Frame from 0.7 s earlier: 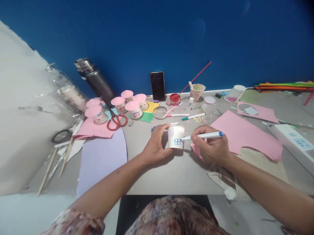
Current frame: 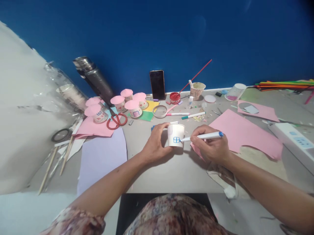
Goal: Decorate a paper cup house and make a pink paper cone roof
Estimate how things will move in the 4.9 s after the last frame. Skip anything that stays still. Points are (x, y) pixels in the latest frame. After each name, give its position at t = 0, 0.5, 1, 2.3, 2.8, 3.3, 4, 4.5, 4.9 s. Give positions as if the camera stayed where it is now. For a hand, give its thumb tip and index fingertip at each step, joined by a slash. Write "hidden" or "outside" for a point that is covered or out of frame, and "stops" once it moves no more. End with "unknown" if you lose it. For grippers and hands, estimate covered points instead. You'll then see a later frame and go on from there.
right hand: (190, 137)/(193, 140) (190, 137)/(192, 140) (191, 134)/(193, 139) (192, 134)/(194, 139) (191, 133)/(195, 138) (188, 139)/(190, 142) (187, 141)/(189, 145) (188, 141)/(189, 145) (194, 131)/(194, 135)

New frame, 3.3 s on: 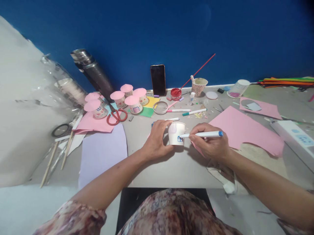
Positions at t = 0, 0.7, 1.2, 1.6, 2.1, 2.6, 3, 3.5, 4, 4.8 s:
white paper cup with drawn windows: (177, 134) (176, 135) (177, 135) (175, 132) (161, 116) (140, 120) (147, 125) (139, 122) (134, 119) (134, 119)
white marker with blue ends: (201, 135) (200, 137) (200, 137) (206, 129) (210, 123) (203, 122) (203, 122) (203, 122) (202, 122) (190, 129)
blue marker cap: hidden hidden hidden hidden (153, 127) (153, 127) (153, 127) (153, 127) (157, 128) (166, 128)
left hand: (172, 144)/(175, 124) (173, 145)/(175, 125) (172, 144)/(175, 125) (170, 142)/(170, 121) (161, 124)/(153, 108) (145, 130)/(134, 113) (152, 130)/(151, 119) (137, 124)/(138, 129) (154, 127)/(154, 123) (166, 126)/(163, 128)
right hand: (189, 136)/(190, 138) (188, 138)/(190, 141) (188, 138)/(190, 141) (195, 127)/(195, 131) (200, 121)/(197, 123) (199, 120)/(193, 120) (201, 117)/(193, 122) (201, 118)/(193, 123) (199, 118)/(197, 128) (188, 129)/(183, 128)

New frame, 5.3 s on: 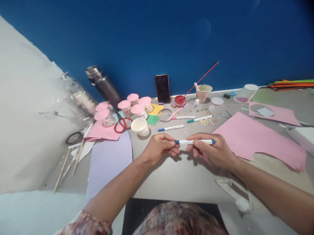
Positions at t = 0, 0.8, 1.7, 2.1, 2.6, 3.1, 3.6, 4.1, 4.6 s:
white paper cup with drawn windows: (140, 127) (141, 127) (186, 139) (181, 131) (181, 156) (186, 140) (176, 133) (174, 128) (177, 133)
white marker with blue ends: (196, 142) (191, 130) hidden hidden hidden hidden (193, 133) stops
blue marker cap: (177, 142) (179, 129) hidden hidden hidden hidden (182, 129) stops
green marker cap: (190, 121) (190, 121) (190, 121) (190, 121) (190, 121) (190, 121) (190, 121) (190, 120) (188, 113)
left hand: (179, 143)/(173, 142) (139, 129)/(142, 131) (176, 127)/(175, 131) (178, 135)/(181, 129) (173, 136)/(192, 152) (182, 158)/(179, 122) (172, 142)/(174, 122) (174, 138)/(168, 120) (172, 140)/(175, 125)
right hand: (191, 140)/(186, 142) (191, 131)/(189, 127) (193, 153)/(187, 121) (191, 148)/(186, 120) (191, 163)/(182, 132) (197, 147)/(187, 127) (199, 136)/(192, 119) (201, 119)/(197, 121) (199, 117)/(198, 116)

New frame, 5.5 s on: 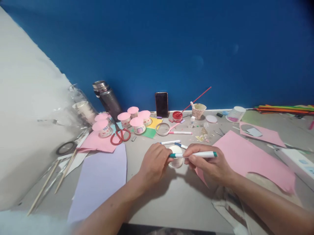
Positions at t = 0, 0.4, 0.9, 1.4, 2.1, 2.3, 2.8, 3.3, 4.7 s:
white paper cup with drawn windows: (176, 157) (176, 157) (178, 156) (173, 144) (172, 146) (172, 148) (172, 147) (172, 146) (173, 144)
white marker with green ends: (194, 155) (246, 118) (212, 128) (210, 130) (198, 152) (196, 153) (196, 151) (198, 152) (205, 145)
green marker cap: (172, 155) (146, 136) (160, 153) stops
left hand: (174, 158)/(173, 160) (149, 139)/(149, 143) (179, 179)/(182, 151) (170, 155)/(166, 132) (166, 157)/(170, 136) (167, 158)/(171, 137) (167, 158)/(171, 137) (168, 158)/(170, 136) (174, 156)/(166, 135)
right hand: (188, 157)/(184, 158) (236, 113)/(237, 117) (207, 123)/(204, 126) (208, 122)/(203, 128) (193, 152)/(193, 153) (190, 154)/(190, 156) (192, 151)/(191, 154) (194, 151)/(193, 154) (199, 145)/(199, 149)

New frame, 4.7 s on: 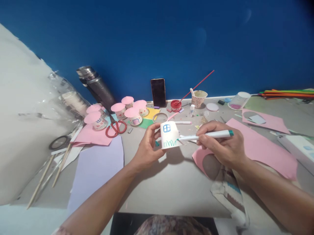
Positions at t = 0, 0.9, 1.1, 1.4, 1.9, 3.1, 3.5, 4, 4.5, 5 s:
white paper cup with drawn windows: (170, 135) (170, 135) (169, 135) (169, 135) (172, 139) (172, 141) (171, 141) (172, 139) stops
white marker with green ends: (206, 136) (209, 136) (209, 136) (209, 135) (187, 128) (199, 148) (199, 146) (201, 141) (205, 140) (208, 141)
left hand: (172, 148)/(163, 126) (174, 149)/(163, 126) (174, 150)/(162, 126) (173, 150)/(162, 126) (178, 158)/(167, 130) (172, 157)/(169, 131) (171, 156)/(168, 131) (173, 154)/(168, 129) (174, 152)/(167, 128) (173, 152)/(164, 128)
right hand: (199, 135)/(199, 140) (199, 134)/(201, 140) (200, 134)/(202, 141) (200, 133)/(202, 140) (178, 157)/(180, 125) (190, 151)/(188, 152) (190, 149)/(188, 151) (194, 143)/(191, 145) (197, 141)/(195, 144) (199, 140)/(197, 144)

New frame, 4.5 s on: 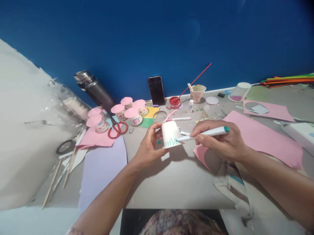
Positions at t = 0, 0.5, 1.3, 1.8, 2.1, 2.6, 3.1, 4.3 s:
white marker with green ends: (203, 134) (206, 135) (207, 129) (208, 118) (187, 125) (195, 125) (204, 141) (208, 119)
left hand: (173, 148)/(165, 126) (173, 149)/(163, 126) (173, 148)/(162, 124) (173, 150)/(163, 125) (177, 155)/(168, 127) (173, 155)/(168, 128) (174, 154)/(167, 128) (172, 150)/(167, 126)
right hand: (195, 136)/(193, 139) (197, 135)/(195, 139) (199, 129)/(198, 134) (203, 118)/(196, 118) (179, 156)/(177, 122) (186, 142)/(182, 126) (195, 142)/(190, 149) (201, 119)/(194, 119)

